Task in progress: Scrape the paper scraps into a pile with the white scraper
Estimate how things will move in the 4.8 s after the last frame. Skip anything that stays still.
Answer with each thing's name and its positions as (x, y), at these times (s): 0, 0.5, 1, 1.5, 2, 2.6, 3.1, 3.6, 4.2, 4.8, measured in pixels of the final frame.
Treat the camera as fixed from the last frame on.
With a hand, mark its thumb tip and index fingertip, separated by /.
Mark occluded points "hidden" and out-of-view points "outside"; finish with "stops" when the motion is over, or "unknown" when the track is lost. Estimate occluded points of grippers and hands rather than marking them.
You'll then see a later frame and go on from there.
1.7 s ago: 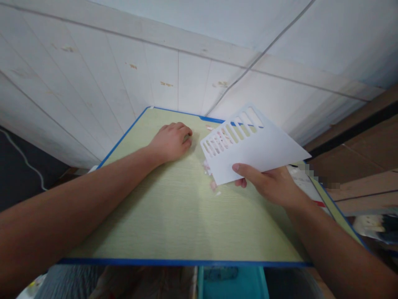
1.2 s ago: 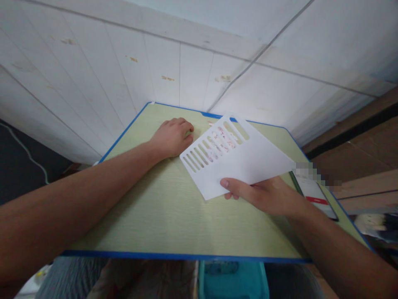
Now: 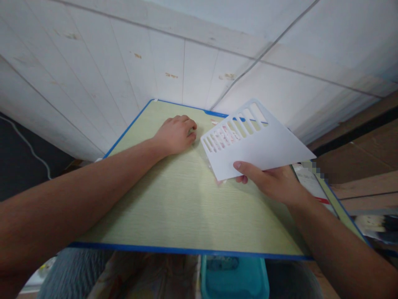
white slotted plastic scraper: (254, 144) (258, 140) (258, 139) (258, 136) (244, 148) (233, 179) (230, 193) (264, 139) (247, 152) (231, 172)
right hand: (226, 163)/(243, 179) (230, 158)/(243, 172) (231, 155)/(244, 171) (231, 153)/(244, 174) (221, 169)/(240, 185) (231, 214)/(237, 211) (236, 230)/(239, 224) (234, 161)/(246, 176) (223, 175)/(231, 190) (209, 206)/(216, 219)

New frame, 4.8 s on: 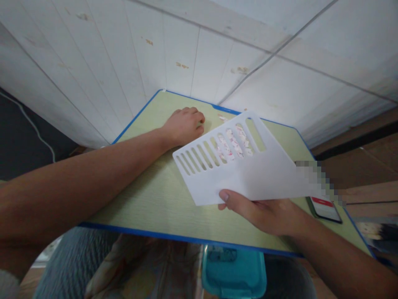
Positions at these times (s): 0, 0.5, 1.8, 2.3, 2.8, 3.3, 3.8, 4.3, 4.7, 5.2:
white slotted plastic scraper: (239, 166) (229, 183) (258, 138) (250, 149) (239, 174) (231, 171) (228, 169) (227, 170) (252, 142) (282, 132)
right hand: (215, 198)/(220, 211) (210, 216)/(218, 231) (239, 152)/(241, 174) (230, 166)/(238, 186) (242, 193)/(244, 195) (227, 191)/(235, 202) (216, 193)/(231, 212) (219, 195)/(225, 208) (237, 154)/(241, 173) (260, 139)/(255, 148)

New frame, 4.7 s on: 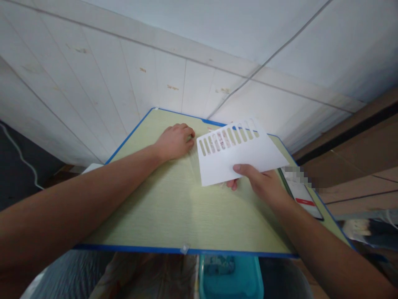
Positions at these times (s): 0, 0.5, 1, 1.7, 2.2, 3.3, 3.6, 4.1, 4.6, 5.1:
white slotted plastic scraper: (238, 154) (262, 143) (248, 176) (244, 200) (259, 165) (259, 170) (260, 169) (250, 168) (241, 169) (237, 175)
left hand: (192, 141)/(194, 139) (189, 140)/(189, 140) (162, 157)/(162, 148) (159, 162)/(159, 156) stops
right hand: (225, 165)/(231, 182) (244, 150)/(242, 158) (229, 187)/(231, 191) (227, 210)/(230, 211) (241, 169)/(242, 171) (243, 177)/(243, 181) (243, 177)/(243, 181) (233, 175)/(233, 182) (225, 178)/(227, 181) (222, 188)/(224, 189)

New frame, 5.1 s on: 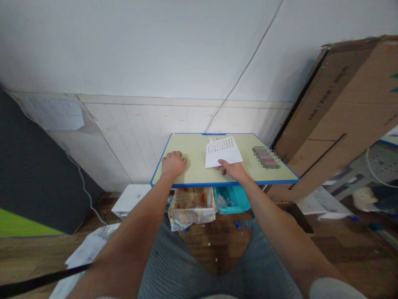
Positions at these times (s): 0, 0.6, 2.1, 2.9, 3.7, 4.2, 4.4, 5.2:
white slotted plastic scraper: (223, 152) (225, 152) (226, 151) (231, 151) (234, 152) (224, 155) (225, 155) (215, 162)
right hand: (217, 160)/(218, 161) (219, 159)/(221, 160) (220, 157)/(221, 158) (224, 157)/(225, 160) (226, 158)/(227, 160) (221, 162)/(222, 164) (220, 162)/(222, 165) (214, 170)/(216, 168)

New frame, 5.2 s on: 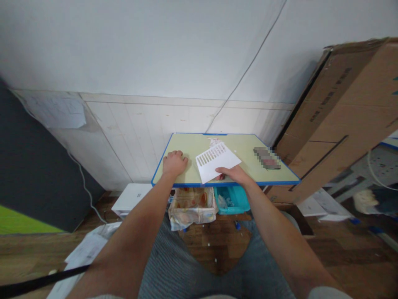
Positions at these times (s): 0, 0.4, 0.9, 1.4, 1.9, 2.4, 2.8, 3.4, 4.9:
white slotted plastic scraper: (216, 162) (230, 154) (220, 160) (243, 157) (240, 162) (239, 163) (224, 161) (224, 163) (222, 159)
right hand: (214, 170)/(217, 168) (224, 159)/(227, 160) (219, 167)/(220, 163) (236, 161)/(238, 161) (235, 169)/(238, 171) (233, 169)/(238, 172) (219, 168)/(220, 167) (218, 170)/(221, 171) (216, 166)/(221, 167)

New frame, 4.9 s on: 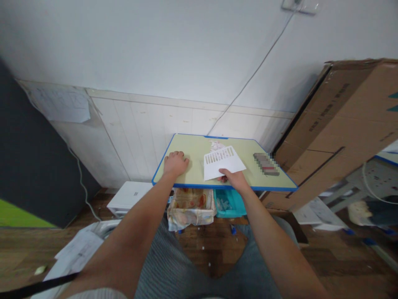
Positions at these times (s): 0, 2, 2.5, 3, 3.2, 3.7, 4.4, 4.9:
white slotted plastic scraper: (223, 163) (223, 149) (214, 146) (208, 144) (211, 139) (227, 136) (230, 144) (224, 152)
left hand: (185, 159)/(184, 158) (214, 141)/(211, 142) unknown
right hand: (217, 169)/(221, 170) (223, 153)/(225, 155) (257, 165)/(270, 168) (256, 163)/(265, 167) (241, 150)/(249, 149) (215, 143)/(220, 152) (220, 155)/(229, 162) (220, 164)/(226, 167)

